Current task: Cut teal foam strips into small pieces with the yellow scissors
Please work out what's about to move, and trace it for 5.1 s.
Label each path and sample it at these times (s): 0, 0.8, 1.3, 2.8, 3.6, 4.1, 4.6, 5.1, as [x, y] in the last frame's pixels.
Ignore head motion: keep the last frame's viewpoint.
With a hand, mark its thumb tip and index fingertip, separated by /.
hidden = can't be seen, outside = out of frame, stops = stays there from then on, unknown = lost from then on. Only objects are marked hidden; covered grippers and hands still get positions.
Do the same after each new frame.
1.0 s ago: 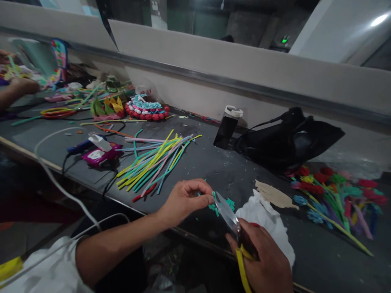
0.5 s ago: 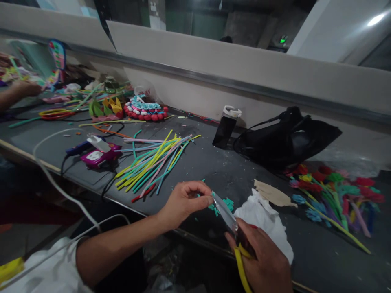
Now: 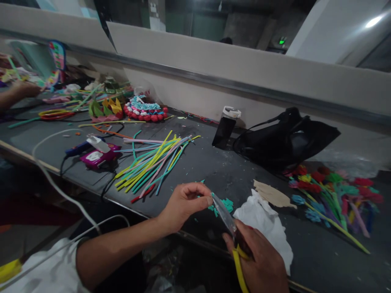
yellow and red handled scissors: [233, 234] [232, 235] [239, 239] [257, 241] [254, 240] [234, 232] stops
small teal strip piece: [212, 197] [212, 197] [216, 202] [230, 227] [228, 224] [211, 199] stops
left hand: [214, 201]/[210, 201] [215, 201]/[211, 202] [217, 208]/[214, 207] [232, 232]/[227, 229] [230, 227]/[224, 224] [214, 203]/[210, 201] stops
right hand: [228, 237]/[232, 222] [227, 239]/[230, 222] [227, 236]/[229, 224] [239, 231]/[247, 217] [237, 231]/[242, 218] [234, 235]/[234, 220] [243, 240]/[236, 222] [242, 241]/[235, 223]

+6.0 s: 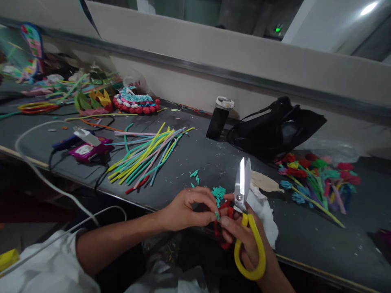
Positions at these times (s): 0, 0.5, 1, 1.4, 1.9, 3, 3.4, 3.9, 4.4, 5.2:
yellow and red handled scissors: [242, 212] [246, 217] [238, 221] [225, 216] [225, 216] [234, 221] [238, 213] [242, 215] [242, 217] [226, 217]
small teal strip piece: [218, 216] [221, 211] [218, 209] [204, 186] [202, 186] [206, 194] [216, 218] [219, 210] [219, 209] [202, 187]
left hand: [217, 217]/[221, 220] [224, 217]/[219, 215] [223, 214]/[216, 212] [205, 192]/[201, 191] [203, 193]/[200, 191] [206, 198]/[203, 198] [214, 218]/[216, 220] [223, 214]/[217, 213] [223, 214]/[217, 213] [204, 192]/[200, 192]
right hand: [223, 218]/[226, 199] [226, 214]/[235, 200] [226, 216]/[230, 202] [220, 218]/[223, 205] [228, 222]/[225, 207] [224, 219]/[227, 208] [220, 218]/[223, 198] [224, 213]/[232, 199] [226, 214]/[232, 201] [225, 219]/[225, 207]

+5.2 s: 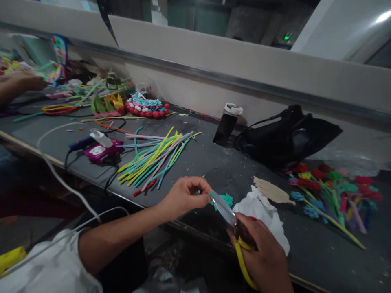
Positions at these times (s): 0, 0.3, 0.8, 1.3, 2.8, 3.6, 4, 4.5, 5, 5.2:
yellow and red handled scissors: [235, 226] [236, 228] [235, 229] [237, 230] [258, 236] [232, 225] [229, 225] [232, 227] [238, 229] [248, 227]
small teal strip piece: hidden hidden hidden hidden hidden [211, 186] [210, 186] [211, 189] [213, 193] [223, 213]
left hand: [213, 199]/[209, 198] [213, 201]/[209, 201] [213, 202]/[209, 201] [213, 203]/[209, 201] [210, 202]/[210, 203] [213, 189]/[210, 189] [213, 191]/[210, 190] [213, 193]/[211, 192] [215, 198]/[213, 196] [224, 218]/[222, 214]
right hand: [233, 229]/[234, 216] [238, 233]/[235, 219] [236, 233]/[234, 219] [242, 234]/[238, 220] [241, 232]/[241, 220] [226, 226]/[230, 211] [224, 225]/[228, 212] [229, 228]/[229, 213] [227, 227]/[231, 214] [231, 224]/[233, 209]

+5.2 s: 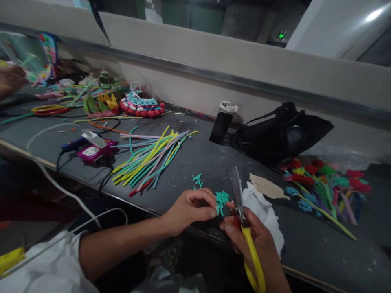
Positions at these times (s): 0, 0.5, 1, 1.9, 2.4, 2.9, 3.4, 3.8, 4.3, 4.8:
yellow and red handled scissors: [243, 223] [247, 219] [247, 219] [229, 227] [230, 228] [235, 230] [244, 218] [251, 219] [245, 228] [230, 224]
small teal strip piece: [218, 211] [223, 219] [224, 220] [206, 190] [208, 191] [210, 195] [221, 220] [223, 216] [222, 215] [206, 189]
left hand: [219, 215]/[217, 212] [226, 224]/[224, 222] [225, 224]/[224, 222] [209, 195]/[205, 194] [210, 196]/[206, 196] [211, 200]/[207, 200] [222, 224]/[222, 223] [224, 221]/[221, 220] [226, 222]/[220, 220] [209, 193]/[205, 191]
right hand: [225, 221]/[228, 206] [227, 223]/[234, 205] [227, 223]/[233, 205] [221, 232]/[224, 214] [222, 232]/[228, 216] [223, 229]/[227, 216] [226, 222]/[229, 205] [227, 220]/[235, 205] [229, 220]/[236, 209] [225, 225]/[227, 212]

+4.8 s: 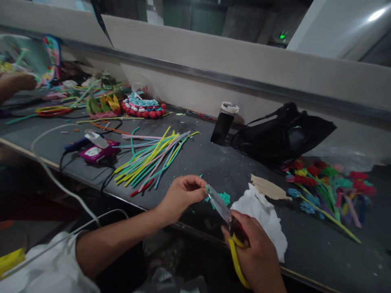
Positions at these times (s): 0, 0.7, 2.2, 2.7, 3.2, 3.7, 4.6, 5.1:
yellow and red handled scissors: [231, 225] [232, 224] [244, 222] [249, 226] [246, 228] [231, 228] [234, 231] [234, 230]
small teal strip piece: [207, 190] [207, 192] [220, 225] [223, 218] [223, 219] [208, 198] stops
left hand: [210, 193]/[207, 192] [210, 198]/[206, 195] [222, 229]/[222, 229] [227, 223]/[222, 222] [227, 224]/[222, 222] [210, 206]/[207, 203] [212, 209]/[207, 206] [212, 205]/[206, 203]
right hand: [227, 226]/[228, 213] [231, 228]/[230, 214] [226, 227]/[228, 207] [230, 223]/[237, 208] [231, 224]/[235, 210] [227, 231]/[227, 218] [241, 238]/[234, 222] [238, 235]/[233, 221]

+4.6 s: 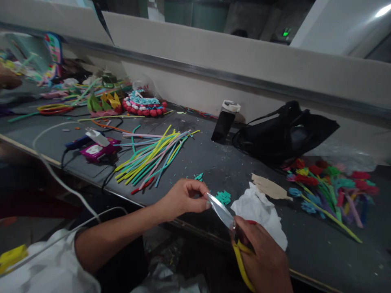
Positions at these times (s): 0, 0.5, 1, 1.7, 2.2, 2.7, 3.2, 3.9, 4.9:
yellow and red handled scissors: [234, 230] [234, 228] [235, 230] [249, 225] [244, 221] [247, 226] [236, 230] [234, 230] [233, 231]
small teal strip piece: [208, 197] [208, 196] [208, 197] [221, 229] [220, 226] [224, 216] [216, 205] [209, 196] [209, 196]
left hand: [212, 208]/[207, 204] [212, 204]/[206, 201] [211, 205]/[206, 202] [222, 235]/[222, 232] [221, 231]/[221, 228] [227, 223]/[222, 220] [219, 212]/[213, 209] [214, 201]/[208, 200] [213, 202]/[207, 200]
right hand: [241, 236]/[233, 221] [237, 233]/[233, 220] [246, 239]/[235, 220] [230, 226]/[233, 211] [226, 226]/[227, 208] [232, 221]/[237, 208] [225, 226]/[230, 212] [231, 233]/[231, 219] [232, 236]/[231, 221]

